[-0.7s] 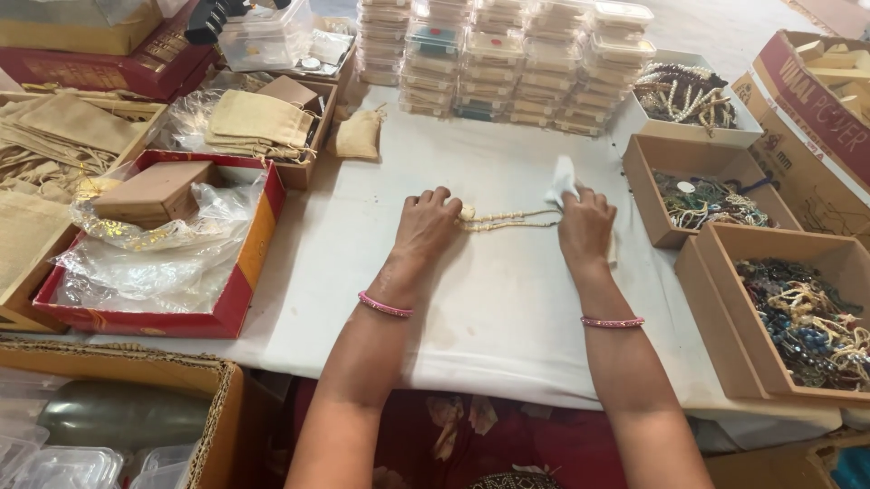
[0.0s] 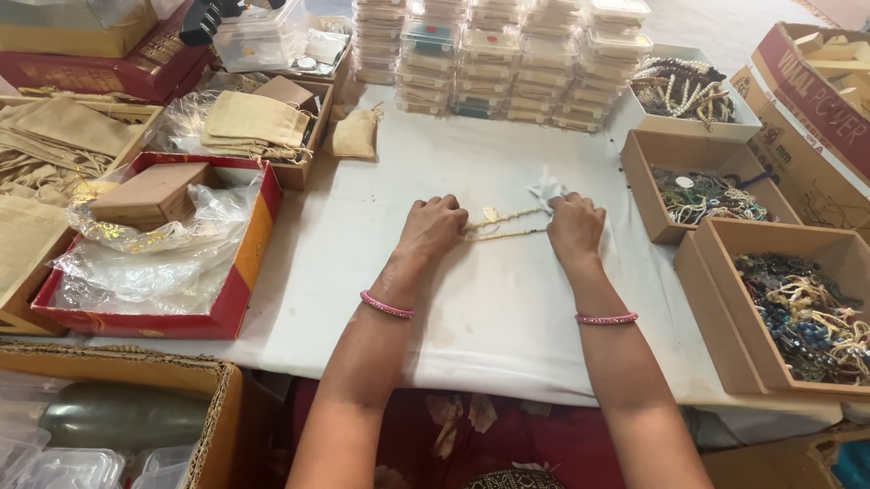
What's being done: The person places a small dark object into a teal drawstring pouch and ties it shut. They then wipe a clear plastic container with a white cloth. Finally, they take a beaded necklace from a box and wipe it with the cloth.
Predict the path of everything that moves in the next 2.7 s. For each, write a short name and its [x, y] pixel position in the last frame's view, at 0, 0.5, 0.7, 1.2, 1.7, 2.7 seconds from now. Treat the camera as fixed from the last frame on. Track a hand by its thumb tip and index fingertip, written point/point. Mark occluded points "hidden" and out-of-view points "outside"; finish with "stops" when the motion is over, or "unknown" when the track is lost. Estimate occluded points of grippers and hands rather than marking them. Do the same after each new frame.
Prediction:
white cloth: [548, 190] [491, 203] [525, 195] [483, 206] [552, 189] [528, 175]
cream beaded necklace: [506, 225] [492, 232] [505, 229] [488, 231] [504, 224] [500, 217]
left hand: [460, 228]/[460, 229] [471, 240]/[471, 233] [469, 238]/[466, 234] [468, 228]/[465, 219] [448, 218]/[446, 211] [454, 223]/[451, 217]
right hand: [560, 214]/[548, 205] [521, 224]/[502, 220] [546, 217]/[528, 211] [515, 217]/[498, 209] [567, 215]/[553, 203] [548, 203]/[532, 192]

